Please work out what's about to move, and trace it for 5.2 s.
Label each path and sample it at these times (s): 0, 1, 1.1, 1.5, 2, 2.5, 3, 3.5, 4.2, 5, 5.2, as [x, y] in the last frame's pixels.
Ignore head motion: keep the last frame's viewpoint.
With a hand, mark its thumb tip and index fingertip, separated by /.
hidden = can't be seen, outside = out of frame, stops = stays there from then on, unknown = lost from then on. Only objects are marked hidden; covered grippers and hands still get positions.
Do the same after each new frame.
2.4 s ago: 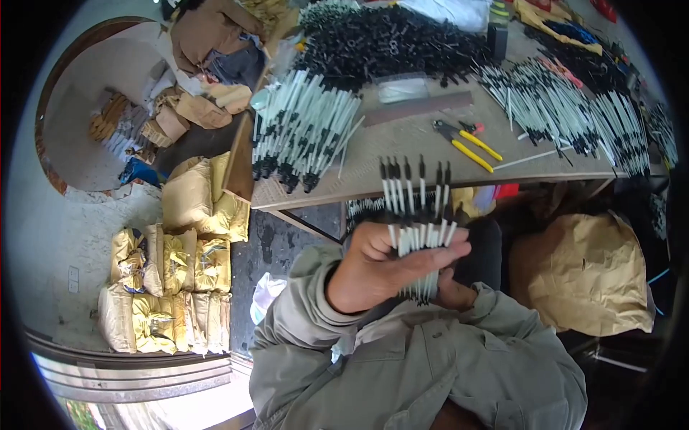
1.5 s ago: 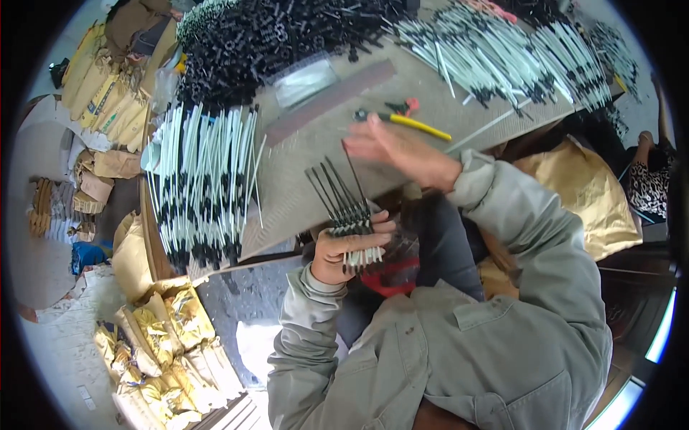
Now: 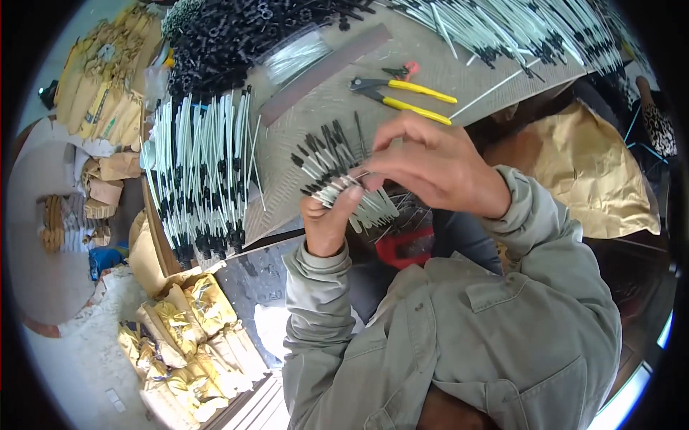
bundle of white and black umbrella ribs: [342, 181] [337, 184] [337, 183] [334, 181] [329, 186] [332, 182] [331, 182] [329, 181] [342, 187] stops
thin metal wire: [358, 176] [341, 184] [341, 185] [339, 188] [338, 192] [336, 196] [330, 200] [325, 203] [341, 194] [343, 190] [333, 191]
left hand: [354, 190]/[357, 172] [355, 197]/[343, 188] [343, 198]/[338, 187] [343, 201]/[335, 183] [344, 208]/[330, 181] [347, 203]/[348, 184] [356, 221]/[353, 185] [369, 207]/[357, 195] [371, 201]/[366, 182] [370, 201]/[374, 184] [370, 199]/[374, 181]
right hand: [396, 166]/[374, 163] [386, 179]/[367, 173] [382, 177]/[365, 173] [381, 180]/[367, 174] [381, 183]/[367, 174] [377, 195]/[365, 184] [376, 193]/[359, 183] [374, 204]/[344, 187] [331, 142]/[310, 130] [279, 44]/[278, 44] [350, 120]/[335, 117]

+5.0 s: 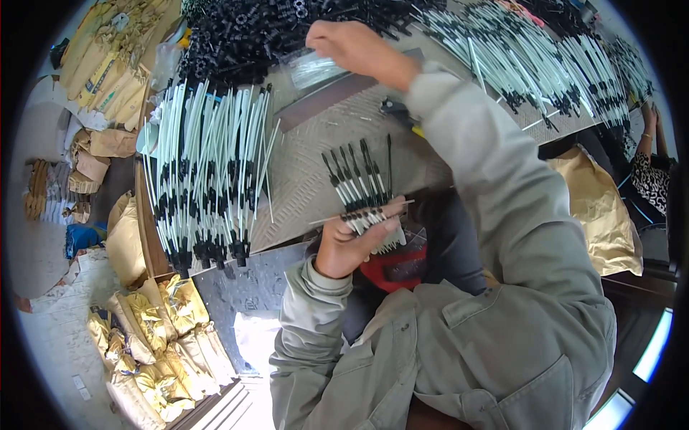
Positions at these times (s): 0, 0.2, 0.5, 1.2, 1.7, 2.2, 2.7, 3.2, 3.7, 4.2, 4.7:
bundle of white and black umbrella ribs: [365, 201] [365, 206] [366, 203] [366, 203] [366, 204] [361, 204] [364, 203] [363, 205] [358, 206] stops
needle tool with dark grip and red loop: [439, 102] [439, 102] [439, 102] [439, 102] [439, 102] [439, 102] [439, 102] [446, 104] [431, 120] [412, 141] [389, 168]
thin metal wire: [362, 212] [354, 212] [350, 213] [351, 217] [352, 216] [344, 209] [342, 209] [325, 208] [321, 213] [312, 223] [321, 220]
left hand: [388, 227]/[394, 210] [389, 225]/[396, 207] [386, 224]/[391, 207] [388, 226]/[396, 210] [389, 226]/[397, 212] [379, 223]/[385, 209] [378, 224]/[384, 208] [378, 220]/[350, 181] [374, 224]/[345, 177] [364, 231]/[340, 185] [366, 232]/[337, 179]
right hand: [316, 46]/[315, 45] [396, 146]/[382, 139] [417, 167]/[403, 161] [411, 156]/[410, 156] [394, 172]/[391, 165] [349, 58]/[353, 54] [454, 78]/[452, 75] [461, 114]/[462, 112] [412, 95]/[415, 90] [437, 159]/[429, 142] [424, 188]/[413, 165]

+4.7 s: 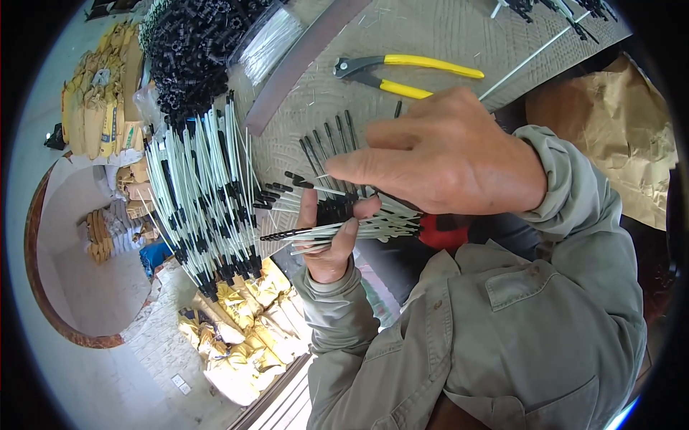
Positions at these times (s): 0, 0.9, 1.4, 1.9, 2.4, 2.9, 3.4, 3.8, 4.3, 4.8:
bundle of white and black umbrella ribs: [335, 207] [346, 194] [352, 183] [348, 185] [350, 192] [349, 187] [346, 197] [346, 205] [345, 195] [344, 190]
needle tool with dark grip and red loop: [328, 174] [319, 173] [452, 203] [461, 206] [468, 209] [475, 211] [489, 112] hidden hidden hidden
thin metal wire: [296, 232] [322, 194] [349, 180] [360, 183] [370, 193] [351, 189] [333, 196] [349, 229] [353, 217] [332, 188]
left hand: [354, 226]/[302, 184] [365, 210]/[324, 158] [379, 206]/[346, 159] [385, 211]/[343, 162] [384, 215]/[344, 168] [380, 205]/[359, 168] [373, 209]/[371, 186] [370, 228]/[372, 203] [385, 225]/[385, 200] [373, 207]/[376, 187]
right hand: [388, 181]/[351, 166] [378, 165]/[336, 162] [351, 176]/[348, 173] [400, 170]/[337, 166] [394, 187]/[340, 158] [383, 188]/[348, 167] [402, 83]/[378, 77] [329, 25]/[330, 16] [264, 43]/[265, 38] [248, 40]/[246, 35]

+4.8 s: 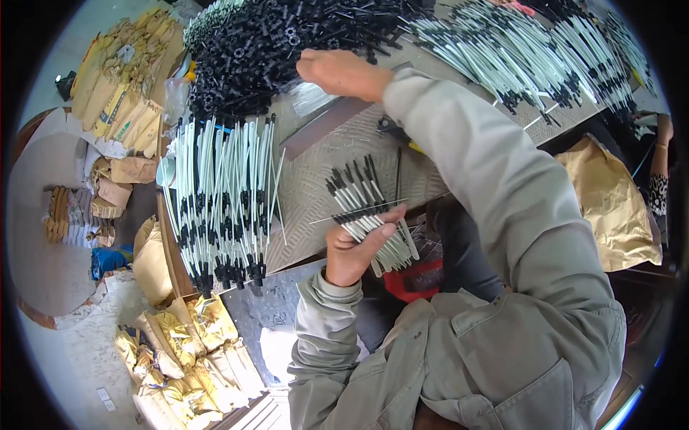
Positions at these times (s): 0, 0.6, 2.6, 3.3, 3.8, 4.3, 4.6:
thin metal wire: [360, 212] [345, 218] [358, 225] [356, 232] [353, 236] stops
thin metal wire: hidden [368, 172] [372, 179] [362, 187] [358, 194] [351, 194] [350, 197]
left hand: [390, 231]/[396, 215] [381, 230]/[385, 216] [391, 237]/[396, 223] [392, 240]/[396, 226] [387, 243]/[392, 229] [389, 243]/[395, 229] [392, 246]/[398, 232]
right hand: [312, 78]/[312, 74] [412, 172]/[392, 168] [395, 181]/[384, 176] [388, 181]/[388, 173] [375, 202]/[355, 194] [380, 196]/[370, 189] [375, 201]/[371, 193]

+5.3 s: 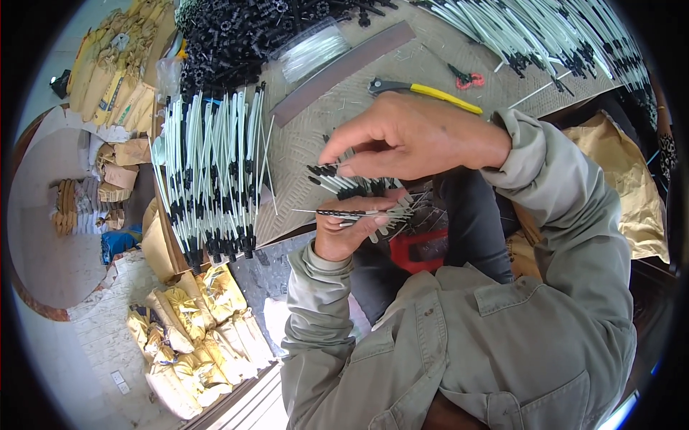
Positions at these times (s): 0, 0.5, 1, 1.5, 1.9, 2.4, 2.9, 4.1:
bundle of white and black umbrella ribs: [361, 191] [361, 194] [359, 193] [361, 194] [364, 195] [358, 198] [348, 206] [373, 190]
thin metal wire: [347, 213] [341, 217] [345, 214] [349, 215] [355, 219] [351, 218] [343, 223] [384, 231]
thin metal wire: [332, 164] [337, 170] [331, 164] [323, 166] [325, 171] [327, 180] [320, 192] [377, 184]
left hand: [385, 217]/[391, 202] [384, 219]/[390, 203] [384, 220]/[392, 202] [388, 220]/[396, 203] [389, 220]/[397, 205] [379, 222]/[374, 214] [375, 228]/[385, 216] [397, 231]/[408, 213]
right hand: [355, 169]/[341, 160] [361, 168]/[349, 161] [354, 165]/[344, 158] [346, 166]/[328, 158] [344, 170]/[329, 159] [341, 183]/[326, 180] [341, 199]/[331, 186] [385, 183]/[350, 160]

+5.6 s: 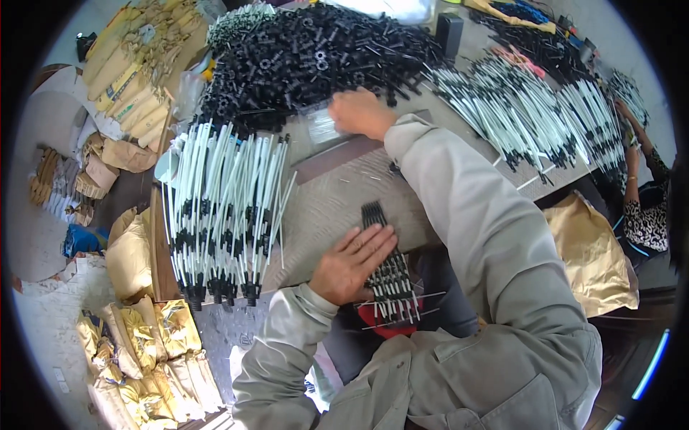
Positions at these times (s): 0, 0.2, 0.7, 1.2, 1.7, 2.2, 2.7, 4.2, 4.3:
left hand: [365, 277]/[393, 238] [368, 276]/[391, 240] [373, 290]/[390, 232] stops
right hand: [335, 115]/[339, 114] [335, 110]/[336, 112] [405, 201]/[402, 195] [407, 195]/[402, 191] [413, 197]/[403, 194] [415, 194]/[404, 192] [411, 195]/[402, 193] stops

